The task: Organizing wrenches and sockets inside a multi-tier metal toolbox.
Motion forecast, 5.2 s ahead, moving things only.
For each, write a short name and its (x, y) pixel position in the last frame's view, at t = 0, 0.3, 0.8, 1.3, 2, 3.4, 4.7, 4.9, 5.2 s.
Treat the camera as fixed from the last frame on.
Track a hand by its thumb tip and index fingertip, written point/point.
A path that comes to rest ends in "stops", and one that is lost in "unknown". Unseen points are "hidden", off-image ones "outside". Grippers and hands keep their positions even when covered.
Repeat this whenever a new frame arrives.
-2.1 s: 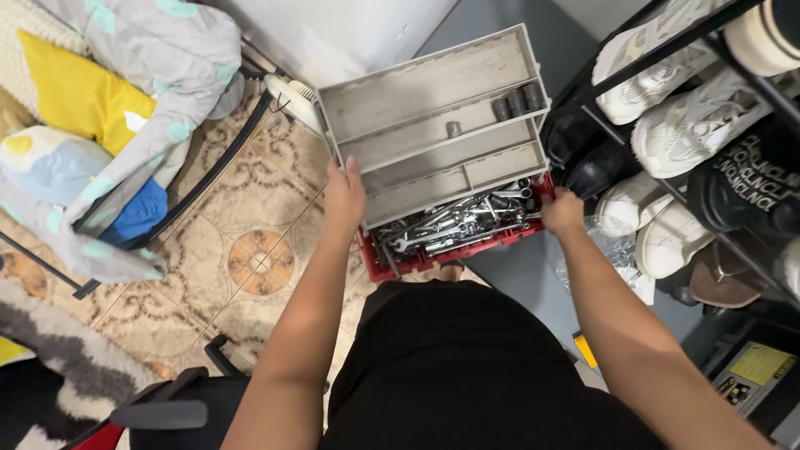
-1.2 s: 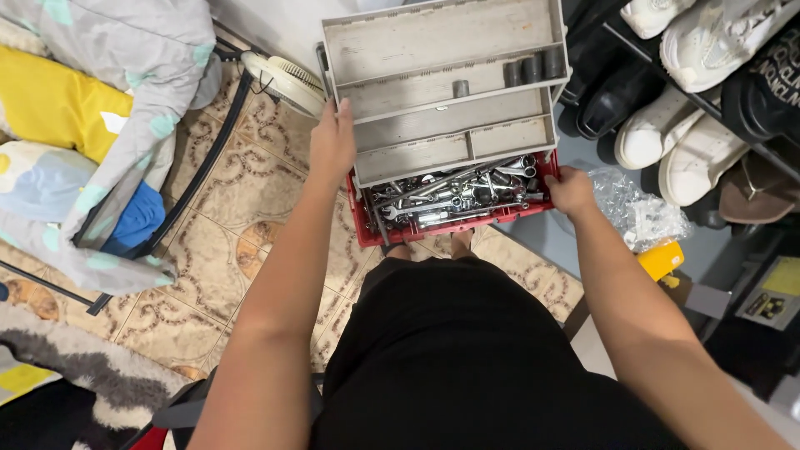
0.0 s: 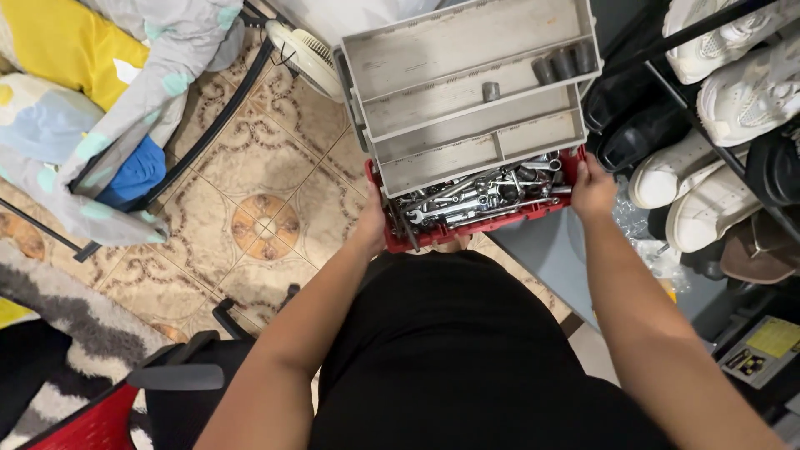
black socket: hidden hidden (523, 173) (550, 119) (500, 86) (523, 85) stops
black socket: hidden hidden hidden hidden hidden hidden (533, 221) (518, 211) (520, 171)
left hand: (372, 182)/(403, 182) (365, 180)/(392, 180) (361, 177)/(338, 164) (393, 170)/(370, 147) (410, 178)/(386, 151) (460, 244)/(456, 197) (528, 238)/(538, 201) (512, 219)/(498, 191) (502, 208)/(499, 186)
right hand: (583, 162)/(586, 152) (580, 157)/(591, 147) (531, 185)/(528, 184) (572, 104)/(563, 98) (500, 77)/(506, 63) (540, 190)/(538, 166) (540, 213)/(535, 186) (524, 217)/(524, 196) (528, 164)/(528, 151)

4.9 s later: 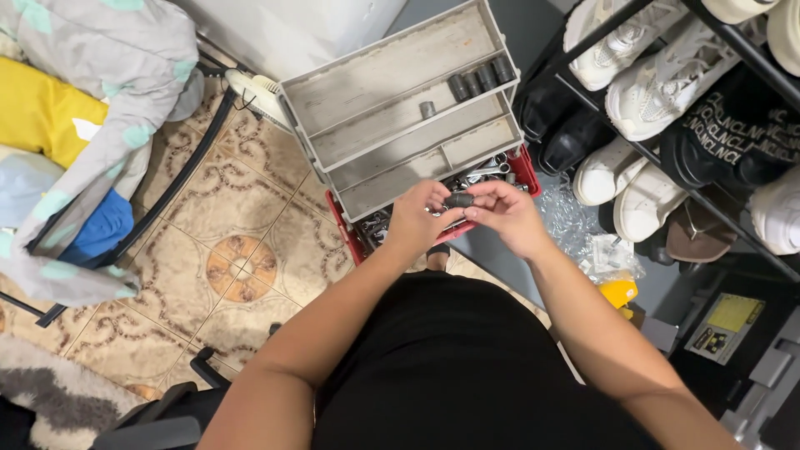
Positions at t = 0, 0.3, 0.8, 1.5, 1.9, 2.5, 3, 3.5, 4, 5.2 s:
black socket: (460, 200) (457, 165) (424, 105) (426, 96) (426, 96) (426, 96) (426, 96) (419, 99) hidden (422, 96)
left hand: (462, 214)/(445, 191) (450, 204)/(445, 185) (409, 202)/(403, 184) (407, 196)/(403, 183) (434, 183)/(430, 172) (403, 170)/(399, 160) (425, 124)/(424, 110) (414, 107)/(418, 92) (445, 97)/(449, 85) (422, 120)/(429, 113)
right hand: (473, 212)/(470, 192) (469, 164)/(467, 153) (429, 100)/(427, 92) (489, 153)/(490, 145) (470, 104)/(471, 89) (457, 67)/(451, 65) (499, 102)/(498, 89) (444, 106)/(436, 85) (479, 69)/(487, 62) (479, 119)/(495, 76)

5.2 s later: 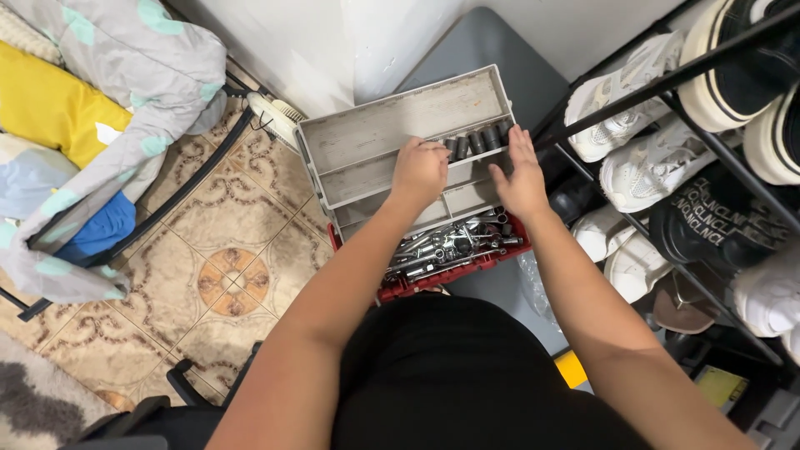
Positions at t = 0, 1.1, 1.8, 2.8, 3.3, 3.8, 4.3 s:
black socket: (451, 149) (449, 148) (465, 132) stops
left hand: (443, 162)/(450, 157) (442, 159)/(444, 147) (441, 157)/(444, 145) (391, 266)/(392, 256) (404, 296)/(395, 265) (396, 265)/(395, 258) (396, 256)/(387, 254)
right hand: (496, 167)/(515, 130) (498, 169)/(508, 138) (490, 168)/(491, 127) (452, 255)/(455, 253) (431, 257)/(431, 247) (497, 230)/(495, 224) (464, 241)/(466, 233)

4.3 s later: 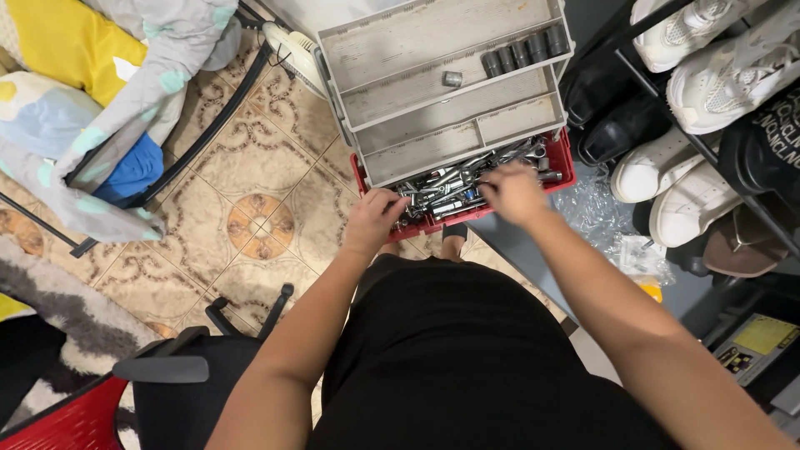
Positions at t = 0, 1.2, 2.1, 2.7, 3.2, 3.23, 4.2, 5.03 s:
chrome socket with blue band: (471, 194) (490, 179) (442, 173) outside outside stops
left hand: (407, 202)/(398, 200) (434, 210)/(430, 194) (443, 189)/(438, 157) (419, 164)/(402, 132) (412, 156)/(395, 125) (413, 156)/(397, 127) (460, 188)/(460, 179) (466, 190)/(464, 180)
right hand: (483, 187)/(486, 179) (507, 172)/(506, 161) (453, 170)/(447, 159) outside outside outside (548, 165)/(547, 151) (532, 148)/(551, 147)

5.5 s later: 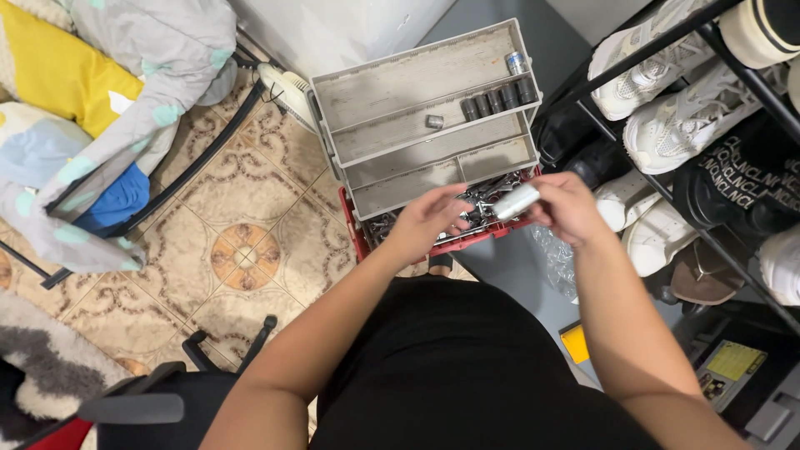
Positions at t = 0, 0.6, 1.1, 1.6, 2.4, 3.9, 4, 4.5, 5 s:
chrome socket with blue band: (515, 64) (515, 64) (515, 64) (515, 64) (488, 75) (483, 82) (484, 81) (483, 63) (483, 63)
large chrome socket: (515, 201) (423, 200) (411, 165) (446, 96) (522, 57) (493, 71) (495, 69) (496, 53) (496, 53)
left hand: (456, 207)/(463, 192) (406, 172)/(430, 185) (398, 141)/(415, 153) (425, 53)/(449, 82) (495, 74)/(488, 58) (474, 85)/(477, 69) (472, 84)/(476, 69) (412, 196)/(413, 189) (439, 217)/(440, 210)
right hand: (531, 188)/(523, 196) (453, 191)/(439, 180) (487, 98)/(496, 66) (466, 105)/(474, 63) (512, 65)/(530, 37) (505, 59)/(502, 49) (510, 60)/(506, 49) (542, 200)/(533, 193) (509, 215)/(514, 210)

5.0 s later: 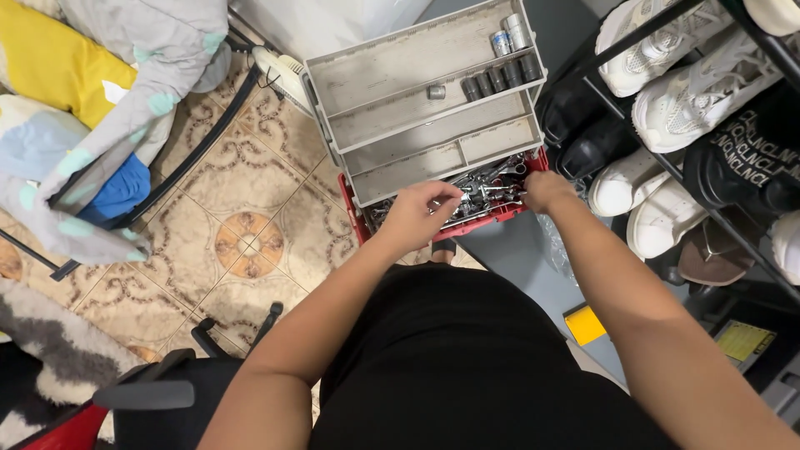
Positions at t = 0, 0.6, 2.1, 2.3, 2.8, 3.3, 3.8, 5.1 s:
long steel socket: (527, 186) (524, 185) (480, 16) (471, 13) (485, 10) stops
left hand: (457, 202)/(457, 194) (404, 200)/(404, 195) (402, 186)/(401, 181) (402, 185)/(401, 180) (395, 195)/(396, 189) (419, 219)/(421, 209) (448, 194)/(448, 191) (452, 174)/(445, 136)
right hand: (523, 198)/(528, 192) (523, 185)/(532, 171) (499, 10)/(503, 5) (470, 27)/(472, 11) (526, 55)/(531, 39) (500, 192)/(502, 181) (467, 205)/(465, 194) (465, 142)/(469, 118)

